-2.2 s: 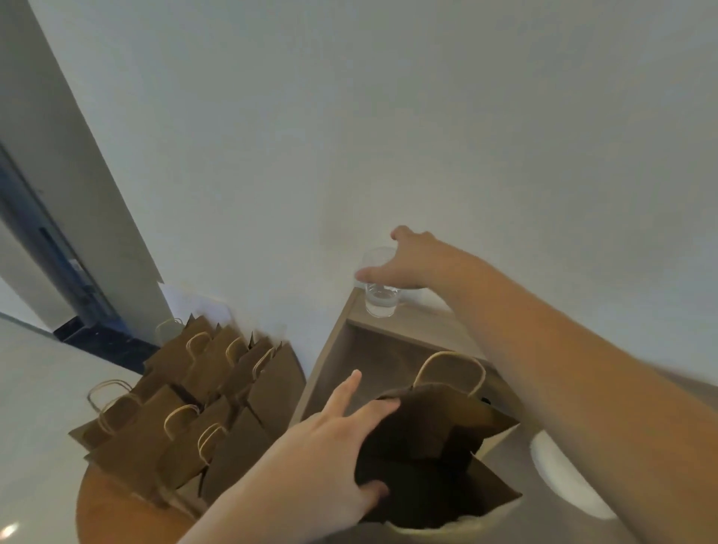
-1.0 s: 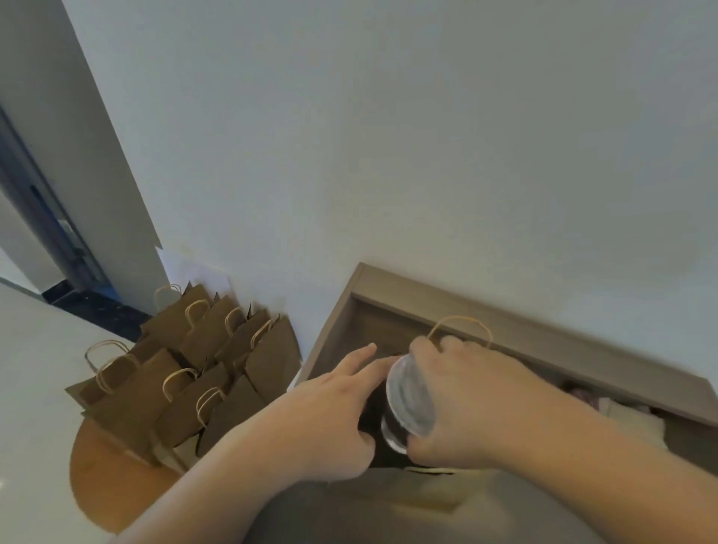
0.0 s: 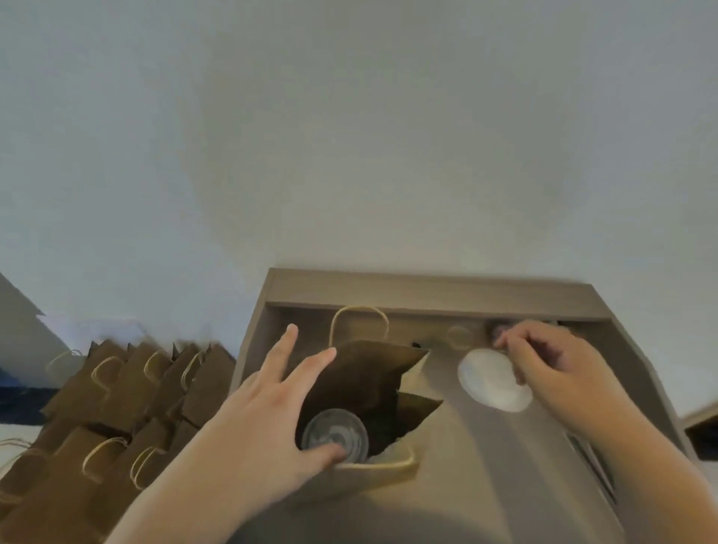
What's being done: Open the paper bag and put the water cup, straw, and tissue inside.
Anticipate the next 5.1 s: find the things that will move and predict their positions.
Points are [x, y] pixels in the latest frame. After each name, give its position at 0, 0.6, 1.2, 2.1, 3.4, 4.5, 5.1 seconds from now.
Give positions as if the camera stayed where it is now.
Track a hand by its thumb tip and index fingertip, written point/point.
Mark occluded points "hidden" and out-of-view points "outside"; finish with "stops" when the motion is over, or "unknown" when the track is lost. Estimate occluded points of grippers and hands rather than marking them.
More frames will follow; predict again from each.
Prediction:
brown paper bag: [365, 421] [383, 423] [369, 415] [383, 403] [378, 410] [324, 444] [351, 425]
wrapped black straw: hidden [578, 459] [541, 321] [369, 369] hidden hidden hidden
white tissue: [549, 354] [549, 354] [549, 354] [549, 354] [546, 348] [340, 422] [340, 422]
left hand: [355, 454]/[343, 344] [383, 446]/[361, 349] [369, 440]/[349, 336] [378, 423]/[358, 325] [376, 431]/[358, 350] [320, 438]/[288, 344] [312, 508]/[301, 485]
right hand: [510, 337]/[498, 351] [584, 475]/[593, 481] [563, 322]/[563, 314] [433, 341]/[425, 334] [561, 357]/[556, 353] [307, 362]/[297, 343] [392, 482]/[393, 440]

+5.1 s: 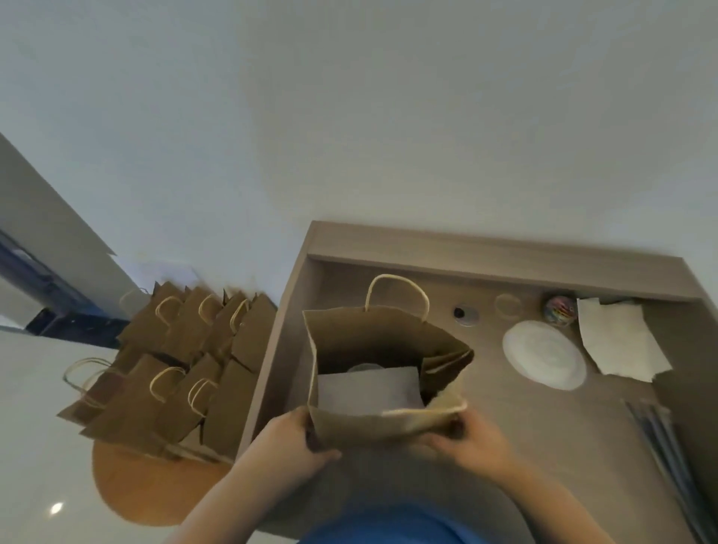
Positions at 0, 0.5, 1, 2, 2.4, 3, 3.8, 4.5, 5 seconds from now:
brown paper bag: [385, 381] [394, 392] [422, 397] [482, 425] [504, 446] [494, 449] [508, 462] [499, 445] [499, 445]
left hand: [343, 453]/[333, 431] [364, 435]/[350, 407] [371, 395]/[372, 385] [475, 386]/[481, 378] [492, 403]/[508, 402] [466, 416]/[482, 398] [466, 424]/[492, 397] [445, 431]/[458, 371] [444, 436]/[456, 377]
right hand: [422, 441]/[426, 401] [442, 432]/[436, 397] [484, 415]/[476, 402] [569, 404]/[550, 389] [648, 368]/[581, 394] [562, 309]/[557, 312] [562, 309]/[560, 313] [574, 303]/[587, 316] [583, 304]/[590, 320]

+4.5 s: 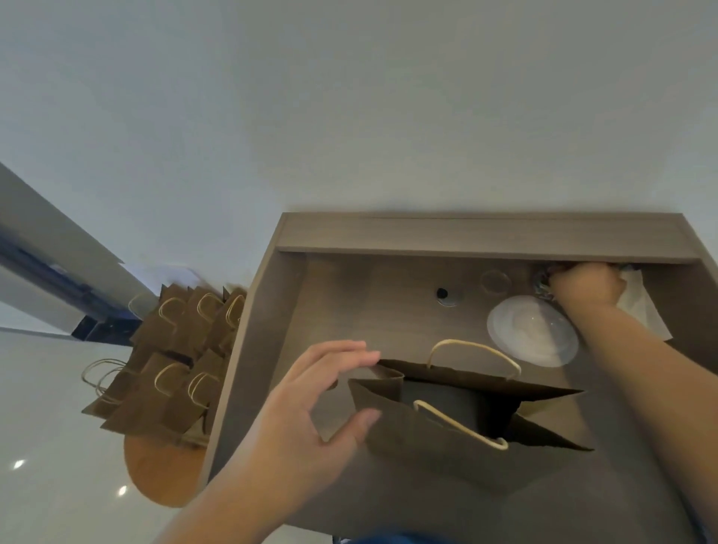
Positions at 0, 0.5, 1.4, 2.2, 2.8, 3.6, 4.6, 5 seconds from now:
small pink paper clip: hidden hidden [465, 312] [480, 332] [523, 319] [453, 379] [453, 375] [444, 376]
left hand: [373, 416]/[379, 354] [374, 421]/[380, 361] [465, 326]/[468, 311] [469, 334]/[484, 339] [438, 494]/[452, 318] [457, 381]/[456, 379] [457, 383]/[453, 381] [434, 383]/[441, 384]
right hand: [563, 273]/[579, 286] [573, 273]/[583, 290] [475, 309]/[461, 298] [491, 326]/[486, 332] [534, 306]/[524, 316] [460, 376]/[463, 382] [458, 369]/[457, 378] [441, 375]/[445, 384]

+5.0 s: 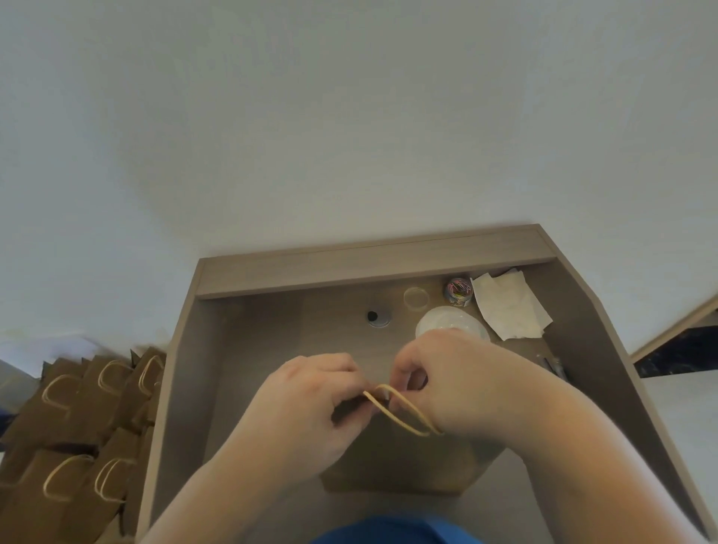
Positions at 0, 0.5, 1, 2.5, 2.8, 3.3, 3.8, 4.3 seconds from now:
brown paper bag: [402, 449] [391, 444] [385, 441] hidden hidden outside outside outside
small pink paper clip: [387, 394] [385, 403] [395, 408] hidden hidden hidden hidden hidden
left hand: [380, 402]/[386, 401] [365, 403]/[368, 368] [347, 402]/[363, 389] unknown
right hand: [384, 393]/[390, 400] [422, 328]/[410, 344] [468, 417]/[456, 395] unknown

